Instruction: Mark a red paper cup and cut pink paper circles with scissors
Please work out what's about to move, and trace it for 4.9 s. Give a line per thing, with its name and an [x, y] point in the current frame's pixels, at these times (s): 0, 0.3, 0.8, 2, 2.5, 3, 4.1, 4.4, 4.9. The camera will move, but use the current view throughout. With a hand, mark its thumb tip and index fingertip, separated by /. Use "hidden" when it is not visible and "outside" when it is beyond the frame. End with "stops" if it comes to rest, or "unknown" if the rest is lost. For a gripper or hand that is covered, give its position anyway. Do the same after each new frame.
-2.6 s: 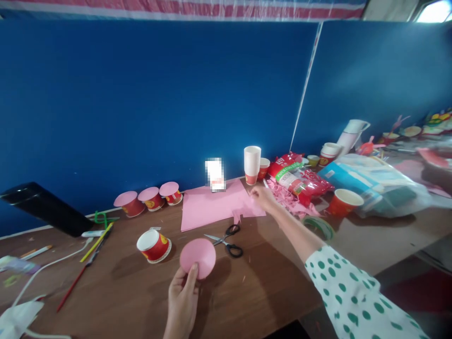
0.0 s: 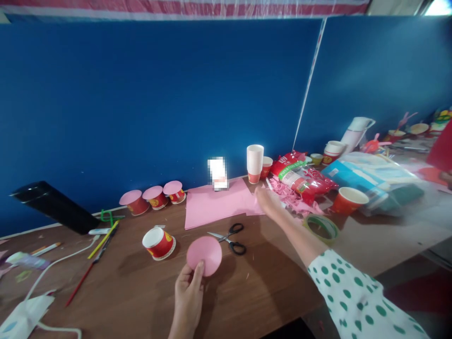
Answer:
pink paper circle: [204, 255] [204, 256] [200, 248] [202, 214] [205, 214] [211, 216] [227, 220] [226, 221] [217, 218]
black-handled scissors: [227, 239] [227, 239] [224, 238] [234, 228] [238, 213] [236, 214] [244, 209] [242, 210] [237, 218]
left hand: [203, 264]/[202, 255] [205, 264]/[202, 256] [204, 256]/[200, 254] [205, 218]/[202, 219] [208, 218]/[206, 219] [211, 219]/[210, 219] [226, 223]/[226, 224] [226, 222]/[226, 223] [218, 219]/[218, 220]

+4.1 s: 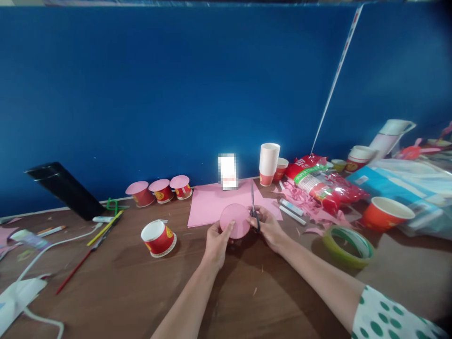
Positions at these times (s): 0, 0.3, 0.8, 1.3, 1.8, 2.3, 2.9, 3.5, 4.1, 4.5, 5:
pink paper circle: [235, 220] [234, 221] [224, 216] [223, 216] [222, 215] [224, 217] stops
black-handled scissors: [254, 210] [252, 211] [246, 220] stops
left hand: [233, 223]/[233, 225] [234, 223]/[233, 224] [225, 217]/[224, 219] stops
right hand: [247, 221]/[249, 209] [246, 222]/[247, 210] [243, 228]/[240, 222] [242, 231]/[238, 223] [243, 230]/[238, 222] [243, 229]/[238, 224] [243, 231]/[238, 227] [242, 231]/[241, 230] [242, 232]/[239, 228] [241, 232]/[238, 226] [242, 228]/[239, 223]

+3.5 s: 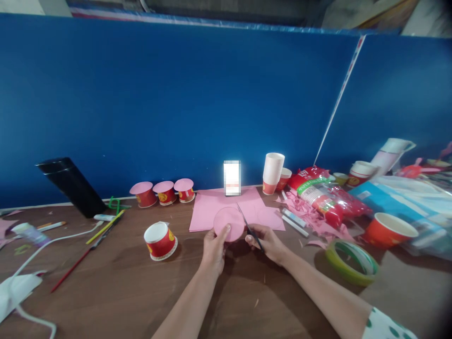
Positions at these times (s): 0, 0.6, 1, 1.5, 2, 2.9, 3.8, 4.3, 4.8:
right hand: [247, 238]/[245, 238] [246, 240]/[243, 235] [246, 239]/[241, 233] [246, 235]/[243, 230] stops

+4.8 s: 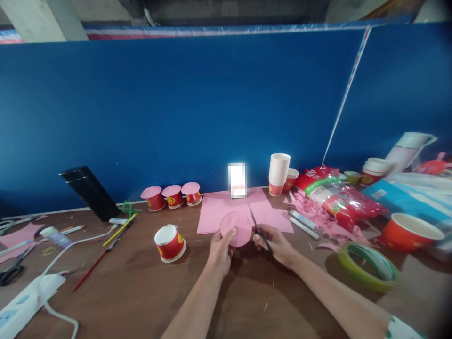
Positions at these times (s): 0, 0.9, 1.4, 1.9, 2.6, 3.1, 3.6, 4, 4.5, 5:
pink paper circle: [236, 229] [229, 221] [229, 221] [229, 221] [234, 230] [235, 225] stops
black-handled scissors: [257, 230] [257, 228] [257, 228] [257, 228] [256, 231] [258, 229] [264, 227] [263, 230] [262, 222] [260, 222]
left hand: [237, 228]/[234, 222] [222, 225]/[225, 219] [217, 222]/[225, 217] [213, 221]/[225, 217] [236, 227]/[232, 223] stops
right hand: [254, 239]/[251, 231] [254, 238]/[250, 231] [254, 239]/[250, 231] [254, 239]/[250, 231] [253, 240]/[249, 232] [253, 239]/[251, 229] [256, 235]/[257, 218] [254, 241]/[256, 218] [257, 231]/[259, 217] [259, 227]/[266, 231]

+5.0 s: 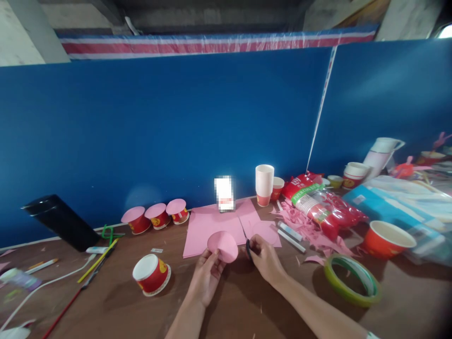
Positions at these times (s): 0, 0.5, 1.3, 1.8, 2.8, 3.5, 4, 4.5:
pink paper circle: [222, 247] [224, 247] [225, 248] [227, 249] [226, 248] [227, 246] [229, 246] [230, 260]
black-handled scissors: [246, 241] [244, 240] [244, 238] [244, 243] [245, 253] [240, 252] stops
left hand: [219, 250]/[218, 244] [220, 250]/[220, 245] [219, 251]/[219, 247] [220, 253]/[219, 253] [219, 253]/[216, 254] [221, 254]/[218, 251] [216, 251]/[219, 243] [223, 255]/[219, 243]
right hand: [246, 248]/[252, 251] [243, 249]/[248, 247] [246, 251]/[247, 248] [248, 253]/[248, 247] [244, 259]/[239, 246] stops

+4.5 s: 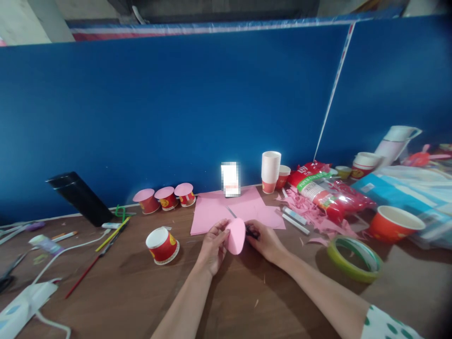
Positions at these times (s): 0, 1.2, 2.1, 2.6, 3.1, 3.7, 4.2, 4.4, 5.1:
pink paper circle: [236, 235] [238, 235] [242, 227] stops
black-handled scissors: [244, 227] [257, 219] stops
left hand: [229, 230]/[226, 220] [231, 231]/[229, 227] [232, 230]/[233, 228] stops
right hand: [248, 237]/[243, 225] [250, 225]/[251, 217] stops

